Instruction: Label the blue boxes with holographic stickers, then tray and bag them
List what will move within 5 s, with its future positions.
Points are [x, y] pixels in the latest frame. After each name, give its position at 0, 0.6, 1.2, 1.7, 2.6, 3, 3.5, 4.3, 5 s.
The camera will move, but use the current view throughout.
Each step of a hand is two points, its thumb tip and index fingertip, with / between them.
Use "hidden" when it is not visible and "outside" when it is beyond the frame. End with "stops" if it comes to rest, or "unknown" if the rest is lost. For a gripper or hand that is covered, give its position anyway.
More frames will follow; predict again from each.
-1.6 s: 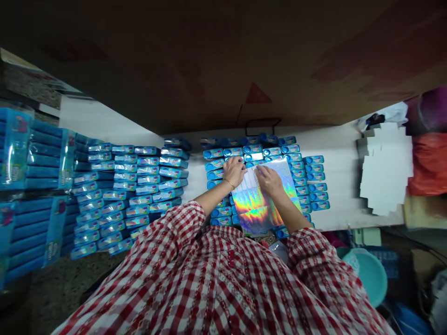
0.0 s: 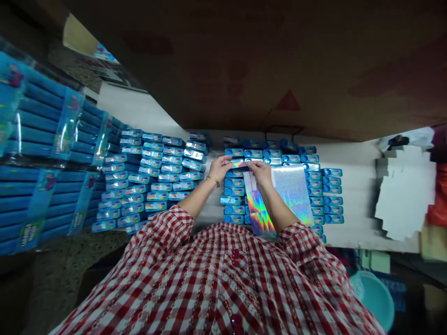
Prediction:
holographic sticker sheet: [281, 199] [281, 199] [281, 199] [275, 200] [283, 199] [283, 199] [283, 199] [294, 208] [299, 210]
holographic sticker strip: [238, 164] [229, 153] [232, 152] [234, 153] [234, 153] [234, 153] [234, 153] hidden hidden
holographic sticker strip: hidden hidden hidden hidden [251, 177] [230, 165] [231, 164] stops
left hand: [233, 164]/[232, 157] [223, 152]/[221, 146] [220, 161]/[226, 152] [264, 174]/[263, 172] [245, 178]/[242, 171] [222, 166]/[218, 158] [220, 166]/[220, 160] [284, 182]/[285, 174] [290, 180]/[289, 177]
right hand: [248, 161]/[247, 163] [238, 149]/[237, 151] [238, 159]/[233, 151] [277, 172]/[273, 167] [259, 177]/[259, 179] [236, 162]/[235, 164] [242, 162]/[240, 156] [320, 177]/[315, 171] [321, 193]/[316, 193]

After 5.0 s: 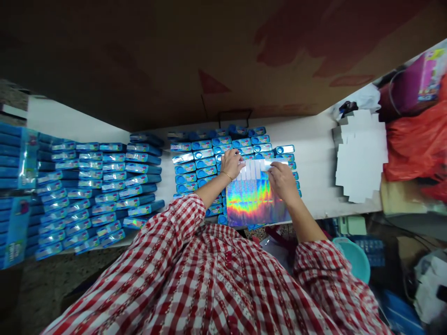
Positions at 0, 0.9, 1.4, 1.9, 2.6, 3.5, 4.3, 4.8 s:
holographic sticker strip: [266, 167] [183, 182] [182, 179] [185, 176] hidden hidden hidden hidden
holographic sticker strip: hidden hidden hidden hidden hidden [263, 180] [182, 194] [184, 186]
left hand: [244, 165]/[243, 162] [177, 183]/[173, 178] [177, 177]/[173, 171] [177, 184]/[183, 175] [249, 177]/[249, 161] [245, 172]/[247, 167] [173, 192]/[176, 195] [178, 184]/[181, 184]
right hand: [269, 172]/[266, 173] [188, 181]/[191, 183] [187, 176]/[188, 177] [192, 184]/[187, 175] [269, 163]/[266, 156] [273, 181]/[272, 182] [186, 191]/[189, 191] [189, 185]/[190, 185]

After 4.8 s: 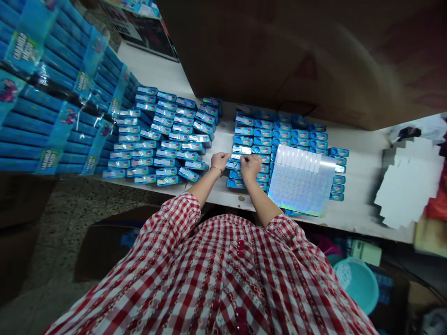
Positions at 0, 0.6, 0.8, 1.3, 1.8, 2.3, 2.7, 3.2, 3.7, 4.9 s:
holographic sticker strip: hidden hidden hidden hidden [335, 178] [249, 184] [235, 175] [235, 175] hidden hidden
left hand: [230, 154]/[230, 156] [237, 156]/[241, 152] [276, 163]/[277, 155] [304, 174]/[306, 159] [311, 168]/[312, 161] [242, 181]/[240, 174] [227, 173]/[224, 166] [225, 175]/[226, 168] [254, 173]/[256, 166] [309, 178]/[313, 166]
right hand: [243, 156]/[242, 158] [267, 167]/[261, 159] [323, 173]/[319, 165] [322, 161]/[316, 156] [345, 182]/[343, 183] [259, 181]/[258, 185] [241, 174]/[240, 177] [244, 178]/[241, 174] [297, 177]/[291, 169] [361, 173]/[356, 173]

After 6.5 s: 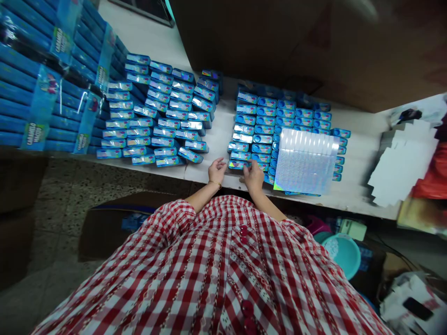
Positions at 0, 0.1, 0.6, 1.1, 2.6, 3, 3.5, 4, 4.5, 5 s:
holographic sticker strip: hidden hidden hidden hidden hidden hidden hidden [338, 148] [331, 137] [243, 122]
left hand: [225, 165]/[224, 158] [224, 169]/[226, 161] [227, 165]/[227, 155] [248, 163]/[243, 146] [317, 155]/[321, 141] [317, 155]/[322, 139] [317, 155]/[321, 139] [317, 155]/[321, 139] [319, 131]/[316, 130] [237, 121]/[233, 114]
right hand: [245, 166]/[245, 163] [245, 170]/[242, 164] [249, 173]/[243, 163] [257, 163]/[252, 154] [333, 142]/[328, 138] [334, 140]/[329, 135] [337, 142]/[333, 136] [342, 145]/[336, 145] [349, 136]/[344, 140] [251, 119]/[250, 123]

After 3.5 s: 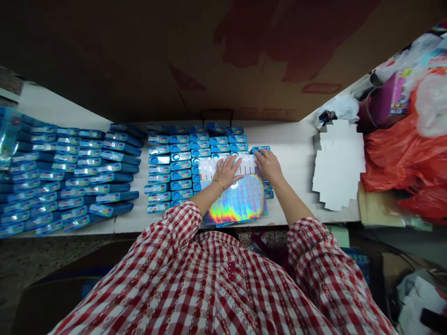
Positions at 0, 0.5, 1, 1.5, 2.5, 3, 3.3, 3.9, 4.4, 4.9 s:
column of blue boxes: [159, 169] [159, 169] [159, 169] [159, 169] [159, 169] [159, 169] [151, 170] [137, 170] stops
holographic sticker strip: hidden [257, 165] [224, 164] [153, 163] [159, 159] hidden hidden hidden hidden hidden
left hand: [242, 176]/[241, 159] [242, 176]/[241, 159] [213, 161]/[219, 157] [147, 164]/[145, 156] [150, 168]/[156, 160] [174, 181]/[168, 165] [163, 183]/[158, 167] [155, 209]/[159, 194] [199, 182]/[198, 169] [201, 179]/[198, 168]
right hand: [256, 159]/[254, 153] [258, 163]/[256, 162] [228, 163]/[232, 166] [156, 159]/[160, 162] [165, 165]/[162, 158] [147, 141]/[153, 127] [131, 144]/[139, 130] [184, 199]/[186, 183] [260, 172]/[265, 165] [260, 178]/[264, 168]

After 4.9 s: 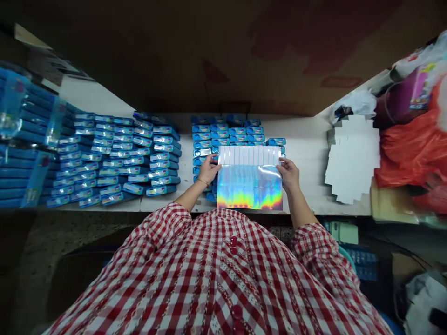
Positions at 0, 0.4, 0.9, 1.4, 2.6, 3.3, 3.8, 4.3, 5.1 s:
holographic sticker sheet: [249, 178] [245, 175] [254, 171] [259, 175] [265, 169] [254, 170] [245, 176] stops
holographic sticker strip: hidden hidden hidden hidden hidden [229, 172] [197, 192] [192, 191] [201, 187]
left hand: [221, 165]/[218, 155] [221, 161]/[221, 149] [225, 160]/[223, 151] [229, 169]/[231, 167] [236, 159]/[233, 164] [227, 158]/[227, 163] [190, 183]/[196, 181] [187, 189]/[187, 183] [193, 187]/[192, 180]
right hand: [277, 166]/[280, 158] [276, 170]/[277, 158] [284, 166]/[285, 152] [281, 170]/[280, 158] [243, 161]/[239, 156] [235, 178]/[233, 179] [204, 192]/[208, 192] [197, 190]/[200, 191] [208, 187]/[208, 185]

